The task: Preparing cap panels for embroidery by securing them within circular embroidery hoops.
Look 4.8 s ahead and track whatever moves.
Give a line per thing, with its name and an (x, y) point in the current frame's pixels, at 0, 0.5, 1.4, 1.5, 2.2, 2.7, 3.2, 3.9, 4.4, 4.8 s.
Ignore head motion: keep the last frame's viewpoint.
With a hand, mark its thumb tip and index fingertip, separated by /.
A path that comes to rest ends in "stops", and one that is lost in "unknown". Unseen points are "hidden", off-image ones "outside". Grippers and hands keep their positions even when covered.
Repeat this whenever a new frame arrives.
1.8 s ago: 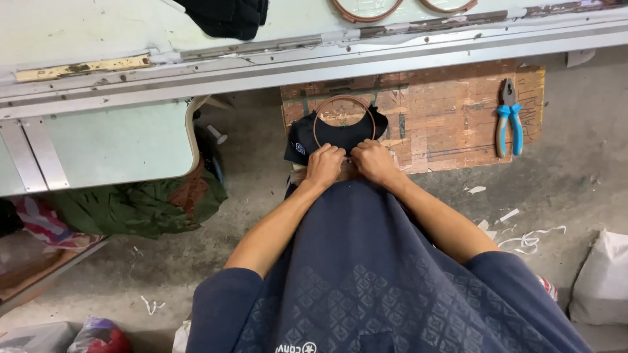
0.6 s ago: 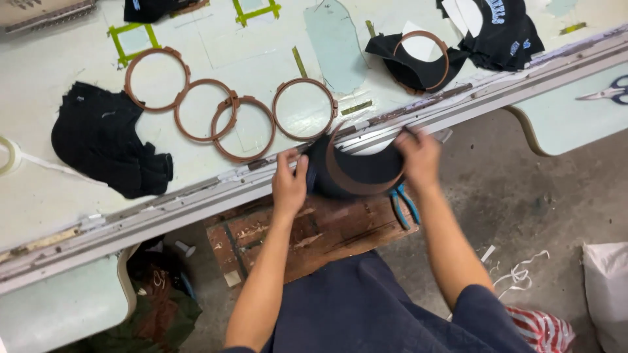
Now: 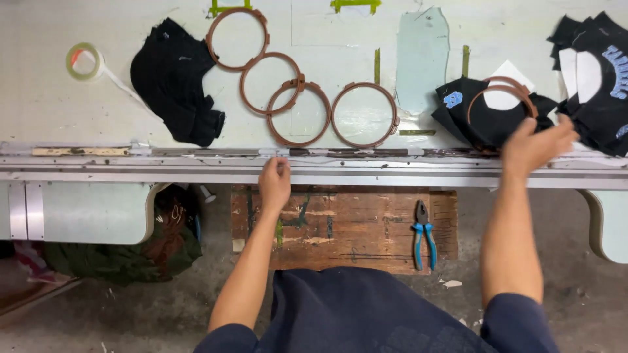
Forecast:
brown outer hoop ring: (364, 115) (376, 111) (279, 214) (279, 216) (266, 225) (260, 222) stops
brown inner hoop ring: (364, 115) (372, 114) (365, 216) stops
black cap panel with blue logo: hidden hidden hidden hidden hidden (168, 84) (227, 206) (267, 241) (256, 244) (271, 242)
left hand: (285, 164)/(287, 165) (333, 174)/(331, 166) (259, 217)/(259, 201) (259, 220)/(259, 208) (247, 216)/(246, 208) (191, 120)/(181, 117) (225, 223)/(234, 217) (232, 236)/(231, 222) (223, 237)/(203, 224) (270, 223)/(268, 218)
right hand: (535, 124)/(560, 115) (402, 127)/(410, 125) (329, 225)/(339, 217) (307, 216)/(315, 206) (301, 229)/(299, 205) (296, 229)/(306, 207) (258, 210)/(270, 194) (292, 235)/(309, 225) (301, 237)/(315, 231) (283, 226)/(286, 222)

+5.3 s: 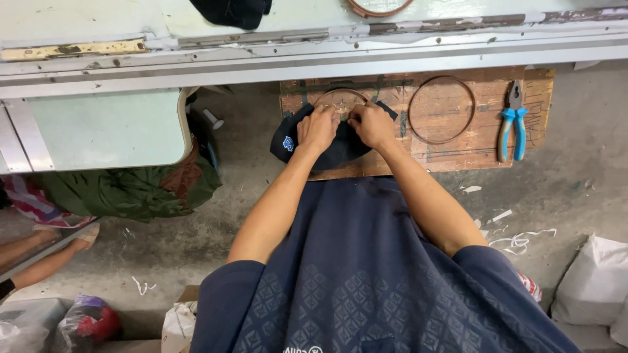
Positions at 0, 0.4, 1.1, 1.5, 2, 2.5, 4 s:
left hand: (340, 117)/(332, 119) (339, 118)/(333, 121) (341, 141)/(339, 115) (342, 149)/(339, 119) stops
right hand: (352, 121)/(354, 118) (351, 120)/(354, 118) (353, 137)/(355, 128) (351, 150)/(360, 126) (350, 147)/(358, 125) (350, 145)/(362, 119) (463, 106)/(469, 104)

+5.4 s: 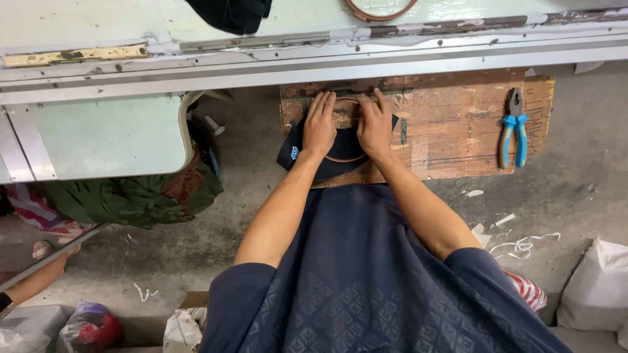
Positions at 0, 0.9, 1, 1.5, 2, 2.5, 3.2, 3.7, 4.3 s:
left hand: (330, 111)/(333, 94) (337, 109)/(335, 89) (337, 109)/(336, 90) (336, 111)/(336, 93) (322, 121)/(315, 116) (319, 128)/(309, 117) (324, 146)/(310, 111) (335, 126)/(332, 115) (340, 125)/(333, 115)
right hand: (363, 108)/(358, 98) (358, 108)/(356, 91) (357, 108)/(355, 90) (355, 112)/(354, 93) (369, 119)/(377, 111) (374, 127)/(389, 113) (371, 151)/(390, 128) (367, 120)/(374, 109) (348, 123)/(357, 119)

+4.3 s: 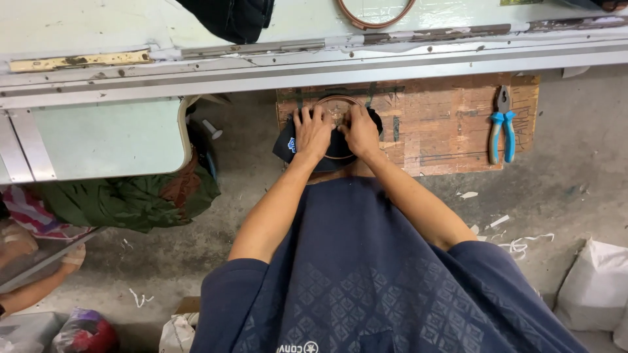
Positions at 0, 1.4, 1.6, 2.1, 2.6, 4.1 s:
black cap panel with blue logo: (334, 148) (328, 156) (327, 160) (333, 141) (336, 150) (334, 147)
left hand: (333, 127)/(326, 117) (315, 114)/(300, 110) (316, 117)/(306, 124) (318, 116)/(314, 100) (314, 113)/(308, 112) (333, 126)/(331, 120)
right hand: (341, 124)/(349, 121) (306, 141)/(322, 91) (307, 144)/(321, 93) (358, 120)/(368, 113) (363, 113)/(377, 109) (345, 125)/(347, 124)

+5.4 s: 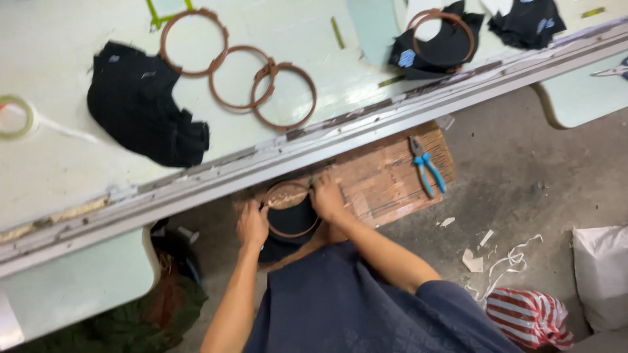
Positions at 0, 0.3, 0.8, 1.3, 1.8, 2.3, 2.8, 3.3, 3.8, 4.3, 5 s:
brown outer hoop ring: (291, 209) (299, 212) (463, 30) (461, 51) stops
brown inner hoop ring: (291, 209) (299, 212) (463, 30) (461, 51) stops
black cap panel with blue logo: (291, 224) (295, 228) (440, 44) (448, 54) stops
brown outer hoop ring: (241, 77) (241, 77) (241, 77) (239, 86) (285, 193) (310, 204) (287, 205) stops
brown inner hoop ring: (241, 77) (241, 77) (241, 77) (239, 86) (329, 182) (363, 192) stops
black cap panel with blue logo: hidden hidden hidden hidden hidden hidden hidden hidden (139, 108) (137, 113) (268, 218)
left hand: (268, 208)/(259, 208) (267, 211)/(263, 216) (299, 99)/(301, 102) (238, 105)/(233, 111) (293, 215)/(291, 214) (283, 208)/(285, 200) (258, 211)/(256, 198) (261, 203)/(261, 196) (164, 146)/(160, 149) (151, 148)/(155, 160) (253, 240)/(274, 225)
right hand: (309, 190)/(314, 185) (327, 198)/(332, 197) (497, 19)/(509, 13) (394, 85)/(395, 75) (351, 172)/(347, 170) (340, 185)/(335, 178) (315, 196)/(312, 186) (318, 206)/(317, 187) (320, 210)/(325, 193) (312, 205)/(312, 186) (280, 200)/(278, 203)

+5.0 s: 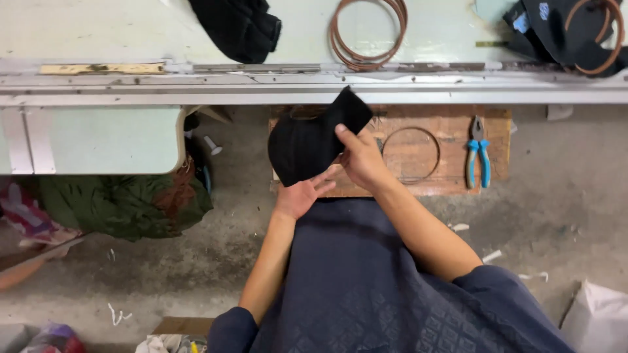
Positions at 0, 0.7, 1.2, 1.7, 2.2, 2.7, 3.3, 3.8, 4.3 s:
black cap panel with blue logo: (314, 140) (317, 171) (321, 168) (322, 165) (323, 166) (323, 165) (323, 168) (328, 161) (326, 150)
left hand: (291, 158)/(315, 151) (272, 171)/(243, 165) (320, 150)/(319, 146) (322, 146)/(318, 143) (322, 145)/(317, 145) (322, 144)/(316, 144) (326, 160)/(325, 147) (324, 174)/(323, 145) (326, 151)/(327, 145)
right hand: (336, 124)/(333, 126) (365, 164)/(382, 156) (336, 152)/(340, 150) (334, 147)/(337, 146) (334, 148)/(337, 146) (334, 147)/(337, 146) (332, 158)/(334, 152) (331, 172)/(336, 155) (338, 164)/(337, 164)

